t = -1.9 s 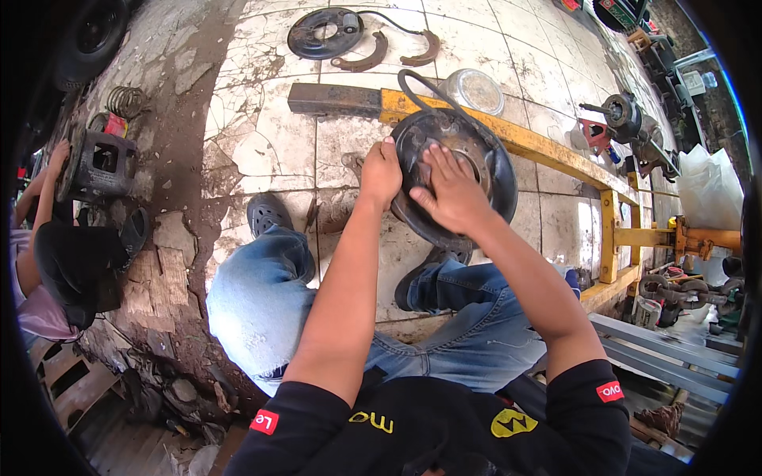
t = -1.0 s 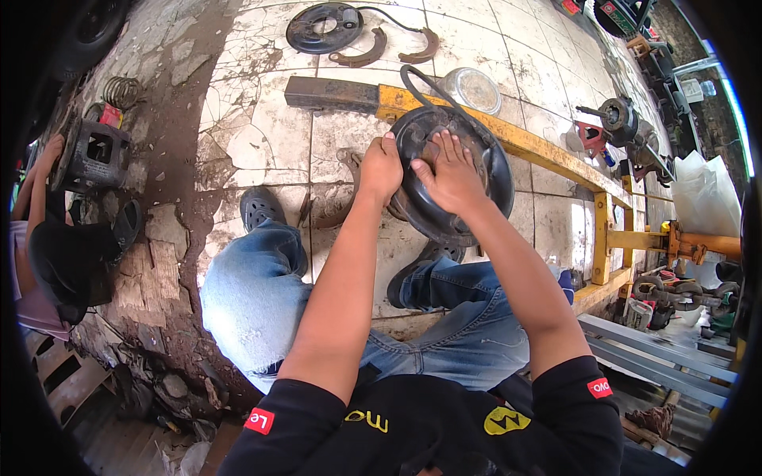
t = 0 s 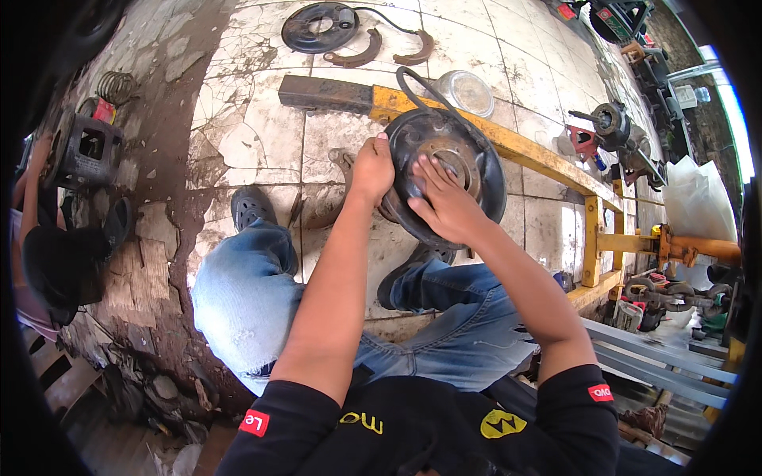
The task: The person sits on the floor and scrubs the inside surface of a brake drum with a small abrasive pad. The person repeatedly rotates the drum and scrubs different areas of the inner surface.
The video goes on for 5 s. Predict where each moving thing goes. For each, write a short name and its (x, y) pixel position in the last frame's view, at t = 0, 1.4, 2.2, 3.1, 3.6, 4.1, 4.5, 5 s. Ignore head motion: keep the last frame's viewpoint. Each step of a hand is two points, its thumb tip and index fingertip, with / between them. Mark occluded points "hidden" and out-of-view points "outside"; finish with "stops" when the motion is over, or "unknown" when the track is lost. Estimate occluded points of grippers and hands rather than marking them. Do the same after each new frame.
small abrasive pad: (424, 175) (468, 180) (448, 150) (428, 160) (427, 164) (442, 158) (428, 174) (440, 197)
right hand: (411, 202)/(418, 168) (447, 197)/(463, 170) (420, 164)/(435, 140) (418, 176)/(428, 146) (416, 185)/(422, 155) (426, 177)/(433, 150) (419, 201)/(419, 170) (433, 236)/(429, 203)

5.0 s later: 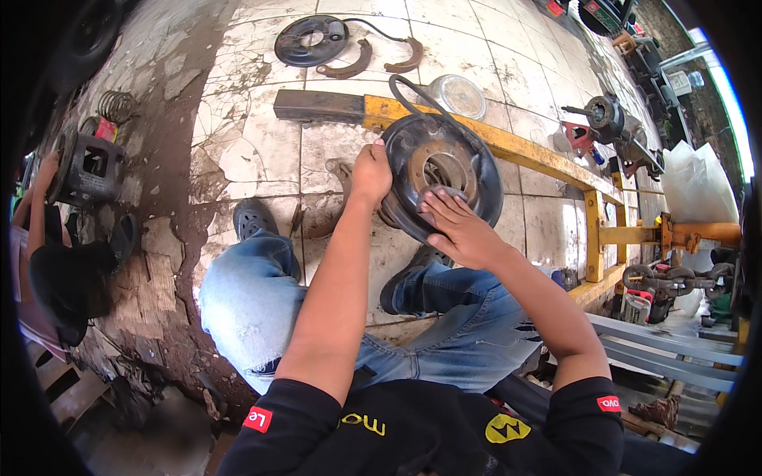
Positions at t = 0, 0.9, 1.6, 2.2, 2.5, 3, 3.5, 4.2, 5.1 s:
small abrasive pad: (436, 200) (438, 157) (431, 154) (430, 156) (430, 153) (429, 149) (437, 156) (437, 156) (430, 178)
right hand: (430, 239)/(426, 206) (423, 175)/(430, 151) (411, 173)/(425, 145) (412, 174)/(426, 149) unknown

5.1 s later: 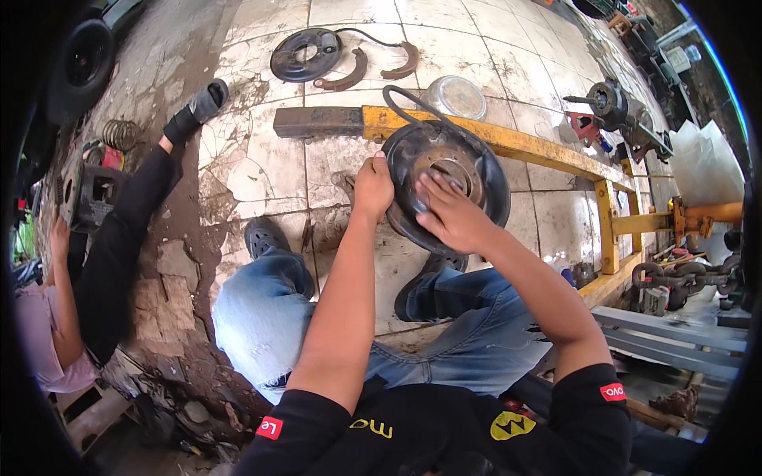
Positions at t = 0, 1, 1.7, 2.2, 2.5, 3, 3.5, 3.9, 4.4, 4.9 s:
small abrasive pad: (430, 186) (457, 208) (456, 164) (442, 163) (439, 204) (422, 189) (440, 207) (480, 183) (480, 175) (465, 161)
left hand: (378, 151)/(384, 161) (379, 151)/(383, 161) (382, 151)/(385, 163) (386, 151)/(388, 163) (385, 149)/(386, 160) (380, 151)/(384, 161) (384, 151)/(386, 161) (391, 152)/(387, 161) stops
right hand: (419, 218)/(421, 185) (456, 248)/(453, 211) (434, 180)/(450, 156) (422, 179)/(433, 154) (437, 243)/(431, 211) (418, 216)/(414, 188) (435, 242)/(436, 208) (456, 209)/(471, 184) (457, 189)/(473, 168) (445, 182)/(456, 157)

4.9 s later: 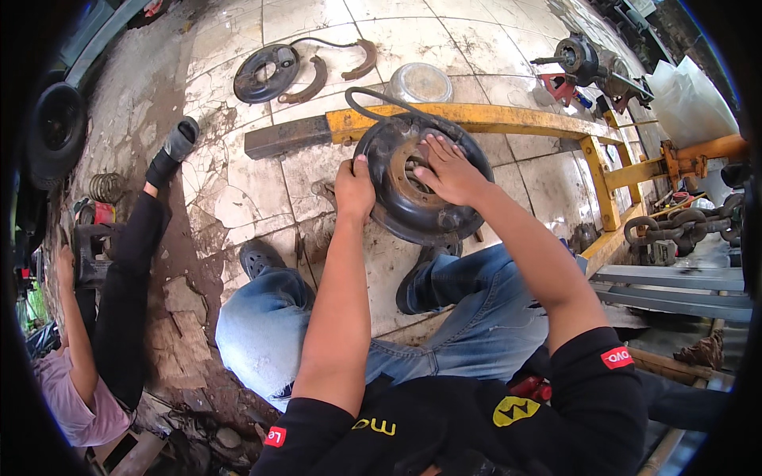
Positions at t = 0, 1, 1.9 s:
small abrasive pad: (435, 146) (428, 194) (404, 184)
right hand: (417, 172)/(426, 144) (425, 238)/(425, 199) (404, 203)/(402, 167)

